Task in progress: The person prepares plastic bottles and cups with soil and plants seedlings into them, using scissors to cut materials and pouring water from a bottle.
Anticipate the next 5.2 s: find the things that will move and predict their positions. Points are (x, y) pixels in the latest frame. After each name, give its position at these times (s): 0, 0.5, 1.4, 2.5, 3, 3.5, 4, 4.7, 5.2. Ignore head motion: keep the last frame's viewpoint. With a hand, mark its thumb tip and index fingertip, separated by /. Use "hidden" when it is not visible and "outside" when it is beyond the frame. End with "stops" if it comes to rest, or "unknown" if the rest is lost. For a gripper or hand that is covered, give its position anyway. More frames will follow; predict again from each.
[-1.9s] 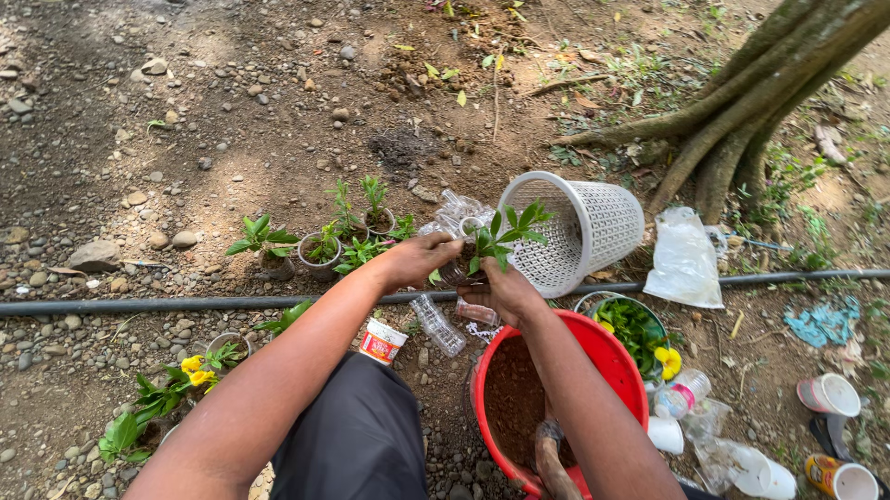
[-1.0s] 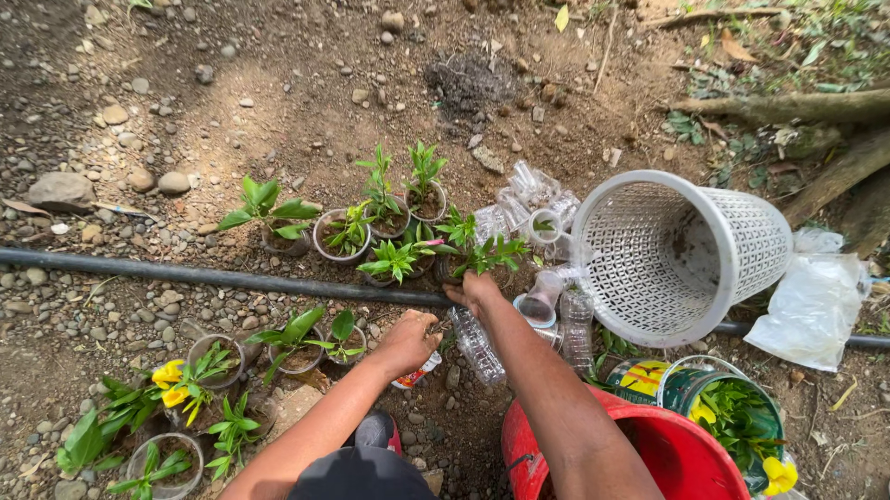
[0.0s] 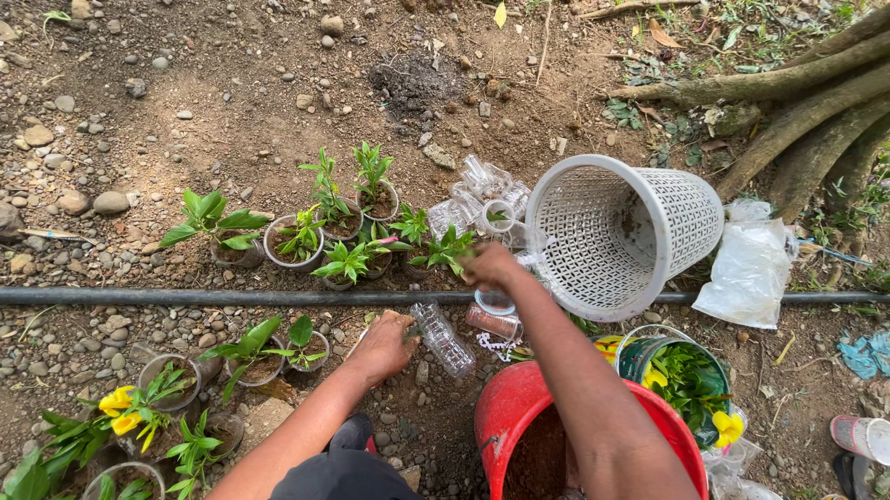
cut clear ribbed plastic bottle: (451, 217) (451, 217) (446, 208) outside outside (680, 459) (633, 445) outside outside
left hand: (417, 342)/(412, 318) (420, 343)/(416, 323) (429, 337)/(427, 319) outside/(697, 465) outside/(709, 477) (667, 447)/(637, 388) (636, 442)/(592, 380) outside/(709, 469) (694, 486)/(679, 487)
right hand: (458, 260)/(468, 263) (465, 251)/(464, 242) (465, 216)/(452, 211) outside (702, 498)/(662, 484) (704, 472)/(673, 452) (649, 468)/(621, 447) outside/(679, 493) (576, 483)/(584, 476)

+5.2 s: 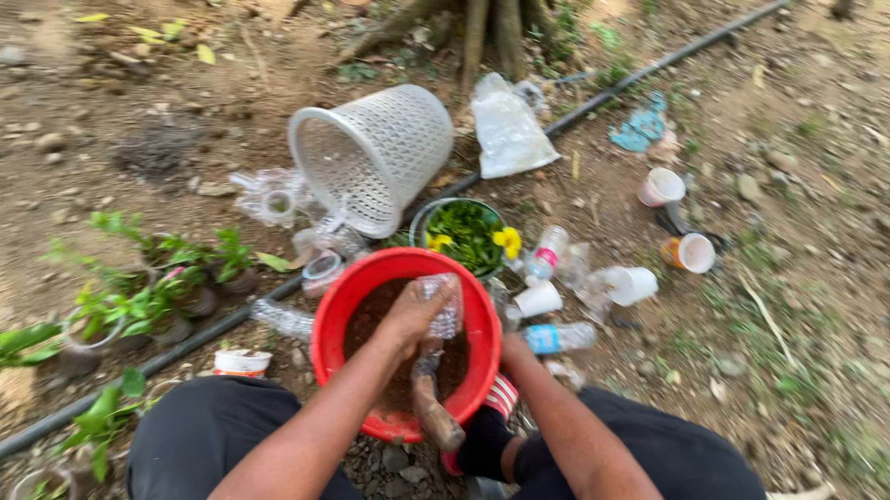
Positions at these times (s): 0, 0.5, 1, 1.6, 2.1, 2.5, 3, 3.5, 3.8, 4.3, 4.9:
cut clear ribbed plastic bottle: (441, 306) (437, 310) (410, 297) (393, 312) (391, 322) (387, 325) (387, 326) (394, 310) (395, 314) (402, 320) (402, 320)
blue-handled scissors: hidden hidden (581, 298) (460, 304) (453, 311) (451, 312) (451, 310) (469, 300) (464, 305) (461, 316) (462, 316)
left hand: (454, 283)/(456, 292) (454, 293)/(436, 286) (419, 279)/(401, 265) (404, 301)/(403, 274) (403, 312)/(407, 286) (397, 313)/(401, 291) (394, 310)/(405, 291) (399, 334)/(406, 283) (399, 345)/(405, 285) (400, 348)/(411, 290) (399, 347)/(412, 292)
right hand: (478, 360)/(486, 353) (491, 376)/(514, 368) (577, 319)/(598, 304) (494, 348)/(478, 287) (473, 343)/(473, 297) (470, 336)/(470, 301) (473, 334)/(475, 304) (464, 337)/(478, 307) (472, 353)/(476, 299) (468, 362)/(477, 314) (469, 364)/(477, 309)

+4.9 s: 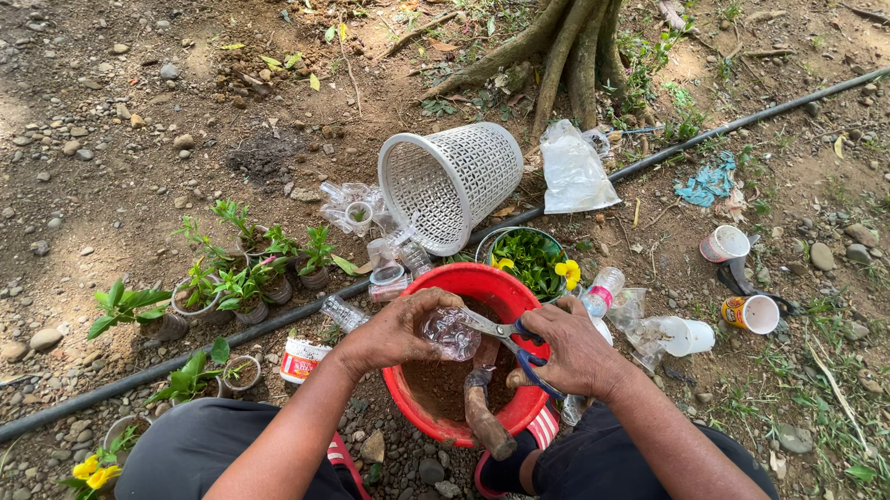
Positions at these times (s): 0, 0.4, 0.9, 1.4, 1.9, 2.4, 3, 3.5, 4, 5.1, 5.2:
cut clear ribbed plastic bottle: (451, 333) (450, 338) (466, 337) (472, 317) (470, 317) (471, 309) (403, 304) (396, 324) (423, 316) (415, 316) (412, 315)
blue-handled scissors: (508, 336) (511, 341) (527, 344) (592, 367) hidden hidden hidden hidden hidden (566, 379) (566, 379)
left hand: (446, 358)/(463, 308) (447, 362)/(461, 317) (470, 359)/(484, 316) (484, 310)/(484, 287) (468, 313)/(458, 288) (446, 280)/(469, 292) (370, 278)/(389, 285) (369, 294)/(392, 302) (397, 286)/(419, 300) (389, 284)/(412, 296) (387, 284)/(409, 292)
right hand: (511, 384)/(523, 331) (524, 365)/(529, 339) (522, 367)/(537, 348) (585, 352)/(608, 369) (554, 349)/(555, 348) (476, 310)/(468, 295) (444, 325)/(440, 325) (430, 360)/(426, 338) (470, 342)/(477, 327) (408, 369)/(416, 349) (408, 373)/(416, 359)

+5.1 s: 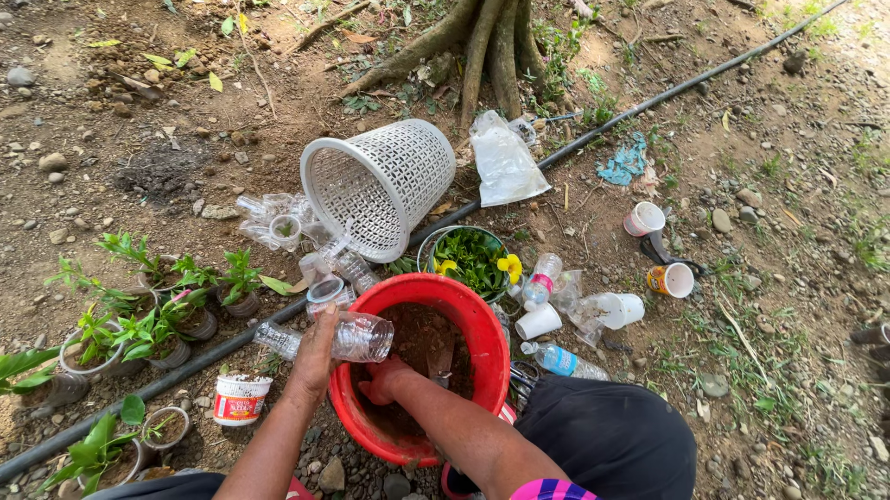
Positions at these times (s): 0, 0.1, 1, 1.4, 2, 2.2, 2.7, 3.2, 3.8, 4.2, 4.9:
cut clear ribbed plastic bottle: (359, 337) (356, 336) (360, 335) (386, 339) (393, 332) (396, 327) (390, 332) (388, 328) stops
wooden-handled digging knife: (441, 372) (441, 372) (441, 372) (441, 372) (441, 372) (441, 372) (441, 372) (441, 373) (440, 410) (437, 409) (447, 404)
left hand: (326, 308)/(354, 316) (324, 307)/(350, 312) (331, 307)/(354, 313) (358, 314)/(375, 321) (361, 312)/(399, 317) (362, 307)/(396, 316) (411, 355)/(384, 322) (409, 347)/(386, 318) (400, 345)/(378, 314) stops
right hand: (359, 387)/(365, 363) (358, 392)/(367, 374) (366, 389)/(368, 398) (442, 294)/(431, 302) (423, 297)/(412, 290) (415, 307)/(408, 304) (413, 338)/(430, 325) (476, 383)/(463, 340) (484, 414)/(475, 384) (476, 396)/(463, 367) (483, 396)/(473, 373)

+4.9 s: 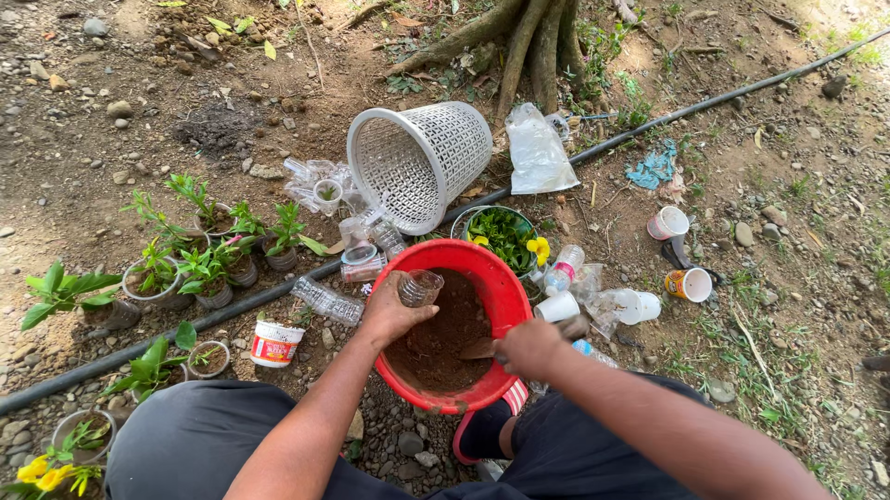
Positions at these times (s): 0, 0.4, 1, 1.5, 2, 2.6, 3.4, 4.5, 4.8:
cut clear ribbed plastic bottle: (419, 289) (413, 289) (422, 304) (419, 302) (421, 305) (429, 310) (430, 306) (416, 303) (423, 300)
wooden-handled digging knife: (495, 349) (500, 306) (484, 348) stops
left hand: (434, 312)/(413, 279) (432, 312)/(405, 279) (439, 329)/(417, 290) (440, 326)/(420, 289) (439, 330)/(419, 290) (442, 337)/(425, 293) (444, 334)/(429, 276) (434, 328)/(415, 286) (439, 329)/(424, 288)
right hand: (507, 368)/(497, 347) (500, 328)/(501, 298) (406, 346)/(407, 320) (401, 363)/(407, 337) (413, 374)/(417, 369) (487, 261)/(475, 259) (443, 279)/(434, 274) (381, 319)/(368, 306) (398, 358)/(387, 338)

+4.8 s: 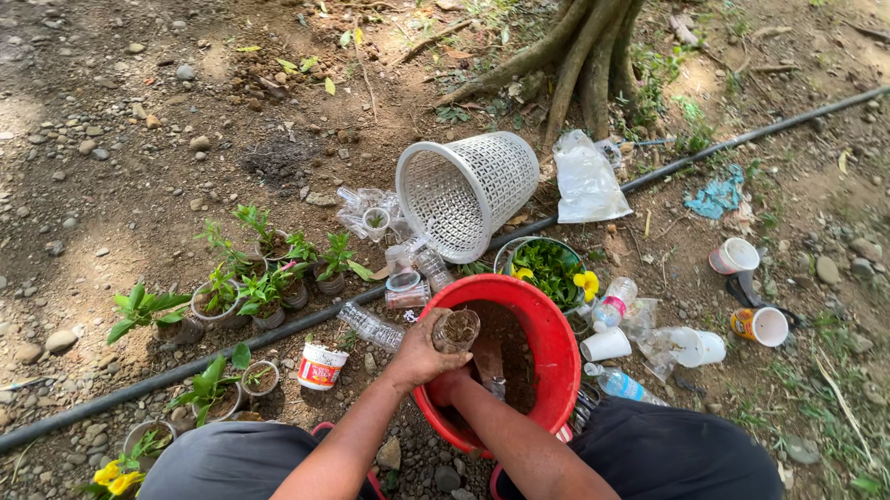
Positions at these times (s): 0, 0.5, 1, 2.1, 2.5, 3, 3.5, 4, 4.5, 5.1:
cut clear ribbed plastic bottle: (455, 331) (456, 321) (458, 321) (463, 322) (464, 326) (475, 323) (451, 309) (461, 321) stops
left hand: (469, 360)/(457, 318) (472, 347)/(452, 304) (472, 349)/(452, 304) (485, 349)/(473, 301) (485, 356)/(471, 305) (496, 349)/(474, 299) (474, 332)/(451, 292) (483, 347)/(464, 304) stops
right hand: (431, 385)/(421, 363) (433, 387)/(434, 394) (514, 286)/(499, 301) (462, 331)/(457, 315) (465, 337)/(465, 325) (476, 309)/(481, 301) (427, 335)/(425, 319) (428, 342)/(425, 321) (450, 402)/(446, 389) (501, 302)/(495, 302)

